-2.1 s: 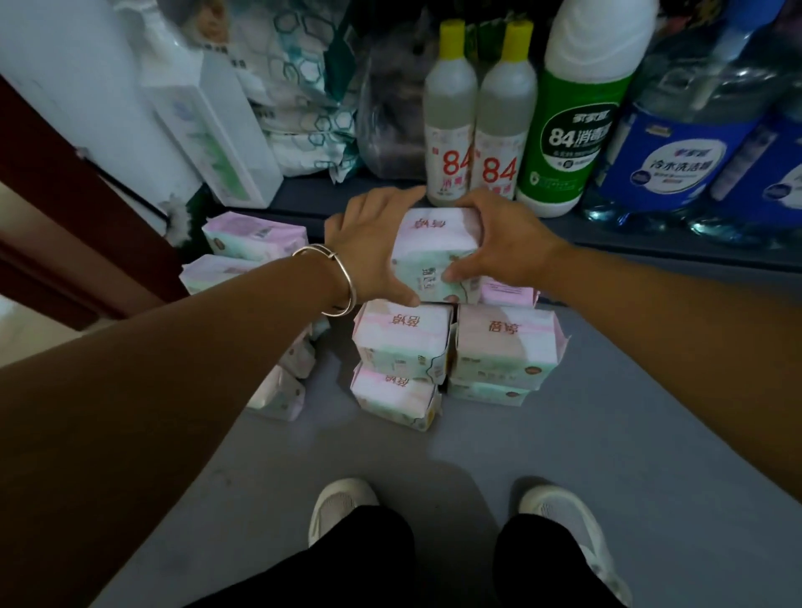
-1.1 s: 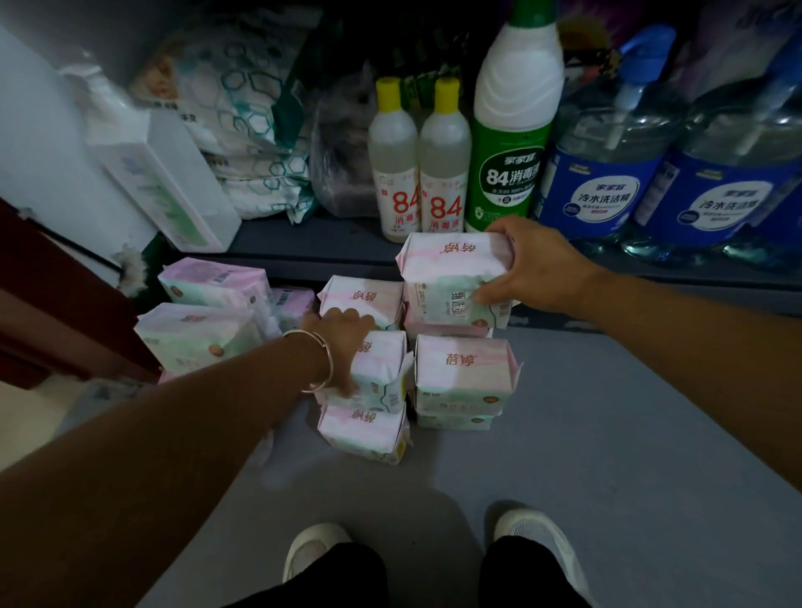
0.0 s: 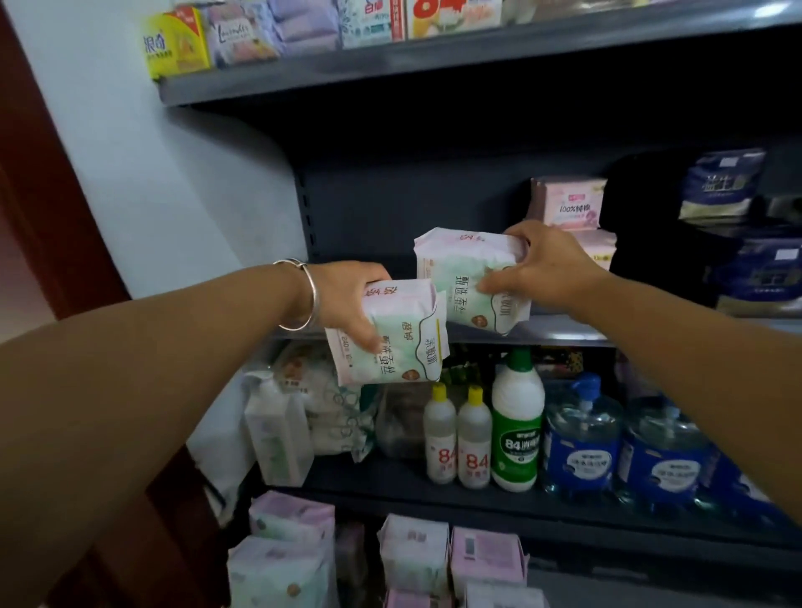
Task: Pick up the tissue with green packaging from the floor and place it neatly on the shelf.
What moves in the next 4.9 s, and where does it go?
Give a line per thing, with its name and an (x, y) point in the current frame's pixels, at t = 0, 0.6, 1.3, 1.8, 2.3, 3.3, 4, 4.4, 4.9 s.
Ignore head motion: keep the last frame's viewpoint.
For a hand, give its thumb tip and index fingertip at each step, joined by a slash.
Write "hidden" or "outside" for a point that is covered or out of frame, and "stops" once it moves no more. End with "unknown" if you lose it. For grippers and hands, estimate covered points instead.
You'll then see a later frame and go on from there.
green and pink tissue pack: (471, 280) (460, 214) (442, 203) (435, 196) (422, 193) (441, 182) (433, 207) (447, 184) (433, 205)
green and pink tissue pack: (388, 332) (400, 246) (402, 244) (407, 245) (400, 239) (397, 230) (387, 231) (395, 234) (383, 230)
left hand: (380, 351)/(392, 303) (395, 264)/(404, 230) (402, 257)/(408, 232) (408, 258)/(416, 231) (405, 248)/(403, 204) (401, 241)/(416, 189) (392, 241)/(411, 196) (402, 244)/(409, 208) (389, 237)/(405, 202)
right hand: (476, 287)/(495, 244) (463, 225)/(489, 188) (446, 214)/(465, 184) (442, 215)/(458, 182) (448, 183)/(460, 179) (440, 184)/(469, 188) (425, 215)/(451, 191) (443, 182)/(476, 178) (435, 208)/(458, 198)

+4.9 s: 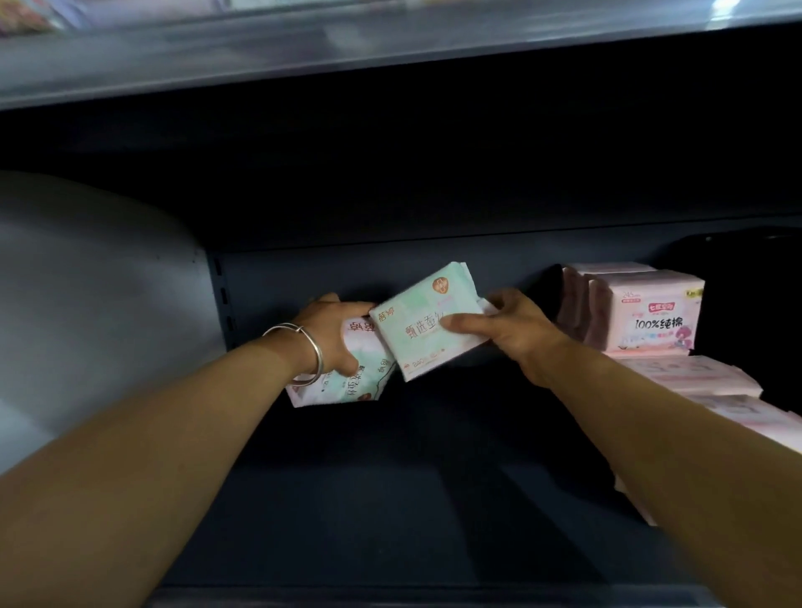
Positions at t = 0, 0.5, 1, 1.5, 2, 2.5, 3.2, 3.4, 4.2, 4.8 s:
green and pink tissue pack: (432, 320) (449, 346) (454, 355) (463, 352) (466, 351) (469, 350) (473, 358) stops
green and pink tissue pack: (346, 365) (350, 354) (371, 356) (386, 362) (393, 364) (398, 367) (418, 337) (421, 327) (424, 299) (448, 283)
left hand: (357, 367)/(380, 306) (355, 356)/(345, 297) (375, 361)/(374, 312) (391, 367)/(389, 315) (399, 370)/(396, 317) (403, 372)/(400, 318) (426, 336)/(409, 298) (431, 338)/(402, 300) (395, 298)/(400, 318) (409, 308)/(398, 282)
right hand: (437, 325)/(469, 302) (437, 364)/(457, 348) (489, 359)/(478, 321) (494, 360)/(483, 314) (490, 356)/(478, 319) (453, 361)/(466, 324) (433, 336)/(457, 321) (437, 291)/(431, 323) (411, 327)/(430, 286) (452, 303)/(468, 245)

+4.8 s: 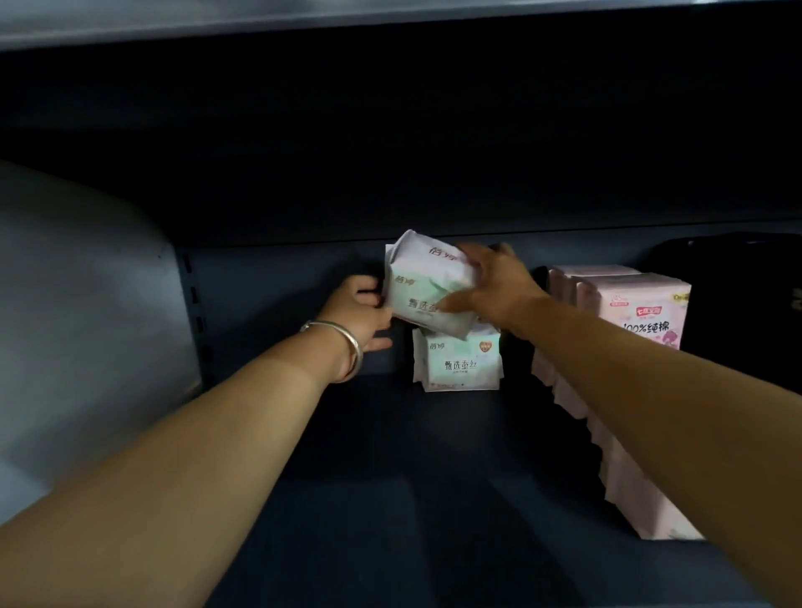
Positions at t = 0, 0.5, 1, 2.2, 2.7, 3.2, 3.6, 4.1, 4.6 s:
green and pink tissue pack: (434, 285) (450, 300) (451, 299) hidden hidden hidden hidden (464, 298) (464, 298)
green and pink tissue pack: hidden hidden hidden outside outside outside outside hidden (567, 500)
left hand: (393, 311)/(381, 283) (405, 363)/(408, 328) (405, 374)/(412, 344) outside outside unknown
right hand: (438, 306)/(455, 246) (486, 296)/(463, 259) (505, 305)/(492, 239) outside outside outside outside unknown

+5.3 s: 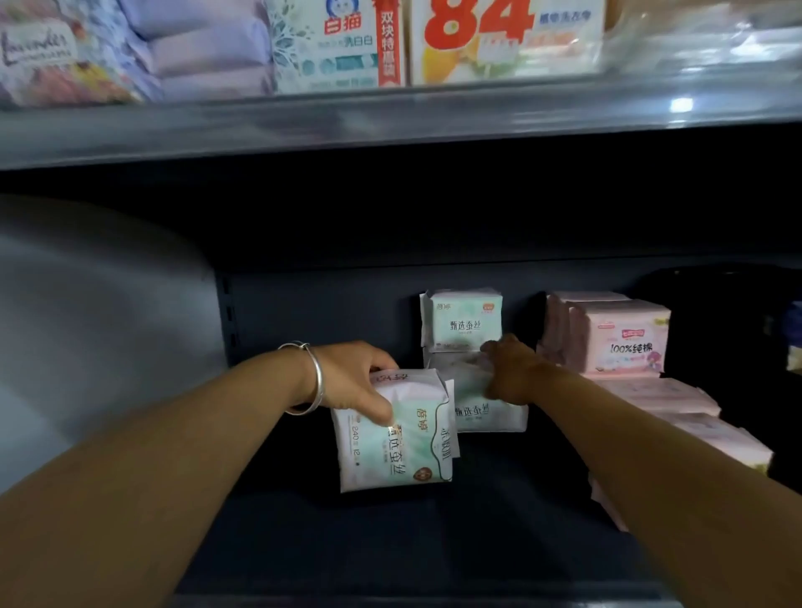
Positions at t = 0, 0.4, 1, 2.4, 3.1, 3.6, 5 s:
green and pink tissue pack: (482, 396) (483, 395) (492, 373) stops
green and pink tissue pack: (396, 430) (409, 424) (414, 427) (442, 428) (469, 408) (485, 424) (473, 399)
left hand: (392, 420)/(403, 392) (406, 415)/(415, 390) (402, 409)/(395, 398) (423, 422)/(400, 365) (391, 453)/(379, 358) (401, 452)/(394, 390) outside
right hand: (491, 384)/(487, 348) (505, 379)/(483, 353) (467, 361)/(457, 381) (463, 448)/(474, 366) (483, 415)/(493, 362) (505, 426)/(507, 378) outside

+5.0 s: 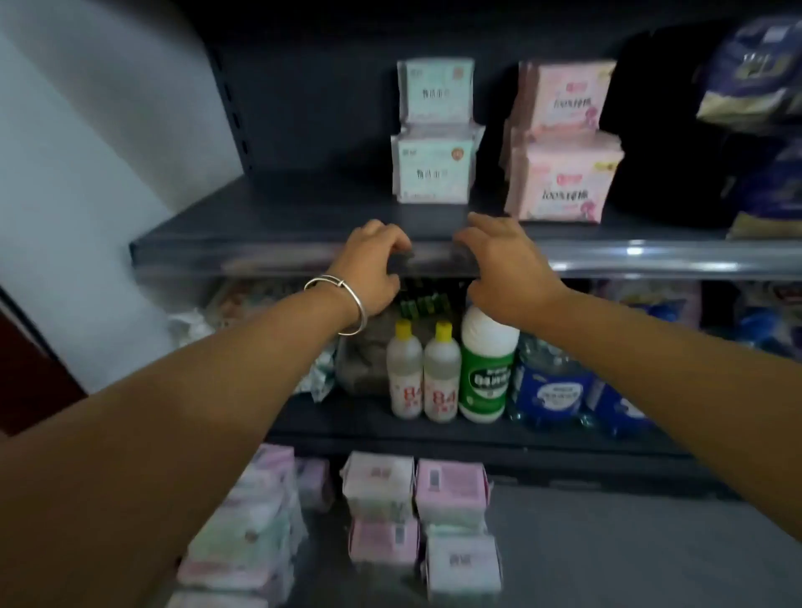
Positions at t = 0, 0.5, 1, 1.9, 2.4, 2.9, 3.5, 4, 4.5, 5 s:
green and pink tissue pack: (451, 493) (451, 493) (450, 491) (512, 508) (502, 441) (474, 92) (453, 7) (438, 38) outside (369, 9)
green and pink tissue pack: (462, 564) (462, 564) (462, 564) (469, 566) (434, 526) (386, 247) (421, 154) (433, 175) stops
left hand: (392, 277)/(404, 249) (395, 492)/(404, 451) (425, 512)/(432, 474) (454, 586)/(451, 527) (413, 528)/(429, 475) (360, 246)/(383, 182) (411, 152)/(404, 101) (419, 176)/(413, 137) (415, 66)/(403, 72) (367, 88)/outside
right hand: (479, 279)/(459, 228) (469, 500)/(461, 444) (464, 518)/(465, 460) (526, 520)/(528, 482) (508, 428)/(511, 384) (501, 130)/(513, 71) (480, 35)/outside (456, 63)/(473, 17) (431, 32)/(439, 47) (404, 78)/outside

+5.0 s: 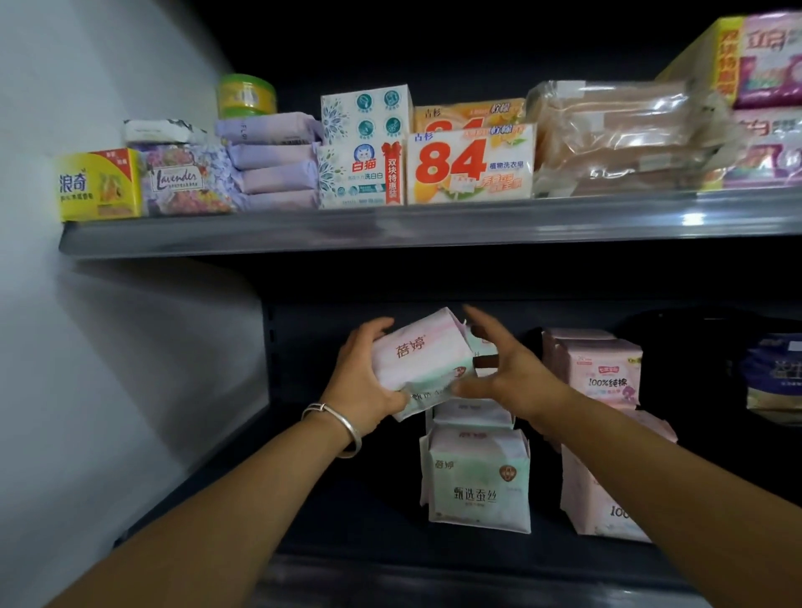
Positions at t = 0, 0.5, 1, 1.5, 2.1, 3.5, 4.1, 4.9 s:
green and pink tissue pack: (424, 361) (408, 365) (385, 375) (403, 398) (402, 396) hidden hidden hidden
left hand: (411, 397)/(395, 323) (392, 393)/(373, 338) (377, 386)/(358, 350) (393, 407)/(371, 365) (391, 409)/(387, 367) outside outside outside
right hand: (449, 394)/(456, 307) (423, 386)/(430, 330) (493, 375)/(470, 373) (486, 378)/(464, 379) (480, 388)/(465, 371) outside outside outside

